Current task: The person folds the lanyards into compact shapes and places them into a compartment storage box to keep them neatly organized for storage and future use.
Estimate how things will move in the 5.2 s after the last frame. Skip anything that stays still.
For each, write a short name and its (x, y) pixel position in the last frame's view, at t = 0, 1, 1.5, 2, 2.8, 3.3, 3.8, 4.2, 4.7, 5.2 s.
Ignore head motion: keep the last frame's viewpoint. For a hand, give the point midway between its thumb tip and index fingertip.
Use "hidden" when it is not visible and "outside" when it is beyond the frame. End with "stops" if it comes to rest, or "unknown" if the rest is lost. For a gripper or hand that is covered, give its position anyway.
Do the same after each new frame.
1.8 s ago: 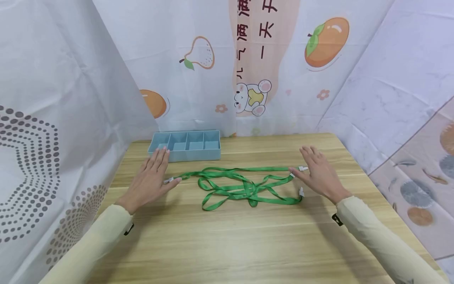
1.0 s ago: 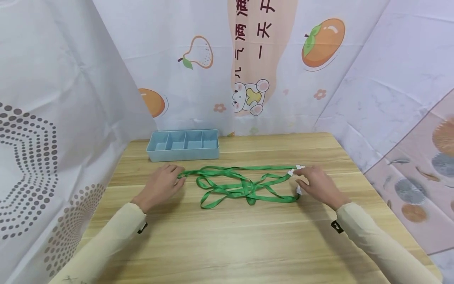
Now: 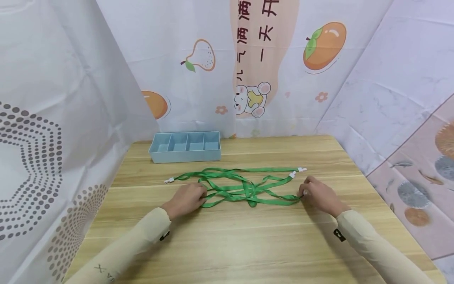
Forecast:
green lanyard with white clip: (251, 197) (246, 188) (256, 185) (261, 180) (264, 181) (263, 182) (260, 164) (263, 144) (271, 125) (269, 135)
left hand: (203, 201) (189, 186) (247, 172) (260, 173) (228, 180) (275, 152) (270, 147) (259, 158) (239, 165) (221, 158)
right hand: (302, 198) (298, 173) (272, 170) (275, 167) (287, 158) (275, 145) (279, 117) (290, 88) (313, 76) (322, 80)

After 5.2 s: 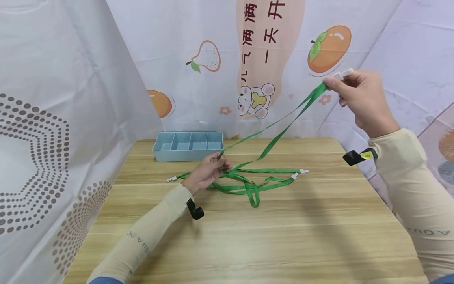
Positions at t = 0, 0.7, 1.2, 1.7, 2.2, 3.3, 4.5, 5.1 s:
green lanyard with white clip: (273, 136) (278, 129) (274, 131) (273, 141) (271, 136) (268, 141) (268, 146) (269, 153)
left hand: (225, 158) (218, 159) (208, 155) (210, 167) (201, 162) (204, 162) (196, 165) (208, 173)
right hand: (327, 81) (339, 91) (340, 99) (335, 105) (334, 108) (329, 117) (330, 126) (328, 131)

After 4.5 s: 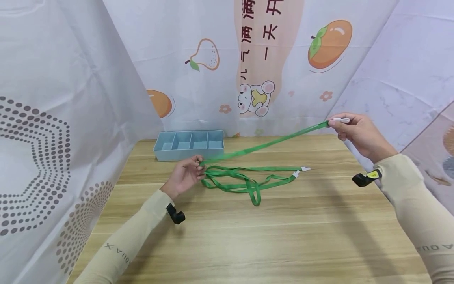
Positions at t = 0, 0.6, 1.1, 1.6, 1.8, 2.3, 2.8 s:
green lanyard with white clip: (267, 144) (268, 151) (267, 152) (269, 160) (270, 161) (272, 156) (296, 164)
left hand: (196, 164) (208, 172) (205, 166) (204, 173) (203, 173) (205, 171) (240, 167)
right hand: (330, 123) (329, 128) (326, 132) (326, 141) (332, 142) (333, 131) (307, 111)

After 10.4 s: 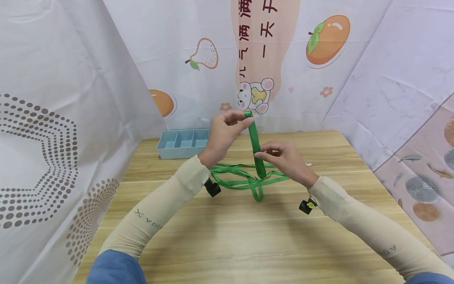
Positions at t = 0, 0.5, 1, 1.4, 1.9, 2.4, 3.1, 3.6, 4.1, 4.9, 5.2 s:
green lanyard with white clip: (255, 147) (256, 152) (261, 147) (264, 145) (262, 142) (262, 143) (263, 144) (262, 145) (258, 151) (260, 150) (260, 154)
left hand: (250, 118) (249, 125) (258, 145) (262, 151) (263, 149) (264, 148) (263, 152) (262, 155) (258, 153) stops
right hand: (255, 155) (255, 150) (260, 138) (262, 132) (259, 130) (259, 129) (262, 128) (263, 128) (261, 143) (258, 148) (259, 147)

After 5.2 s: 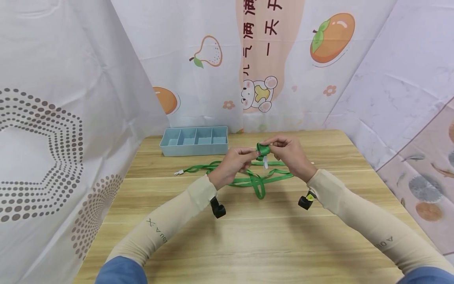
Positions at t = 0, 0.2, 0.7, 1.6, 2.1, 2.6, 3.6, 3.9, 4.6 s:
green lanyard with white clip: (263, 151) (263, 151) (263, 151) (256, 153) (256, 155) (260, 160) (262, 166) stops
left hand: (260, 153) (259, 152) (261, 152) (254, 156) (250, 159) (208, 139) (155, 147) stops
right hand: (263, 145) (262, 145) (262, 147) (256, 155) (255, 158) (259, 162) (262, 168) (263, 170) (261, 166)

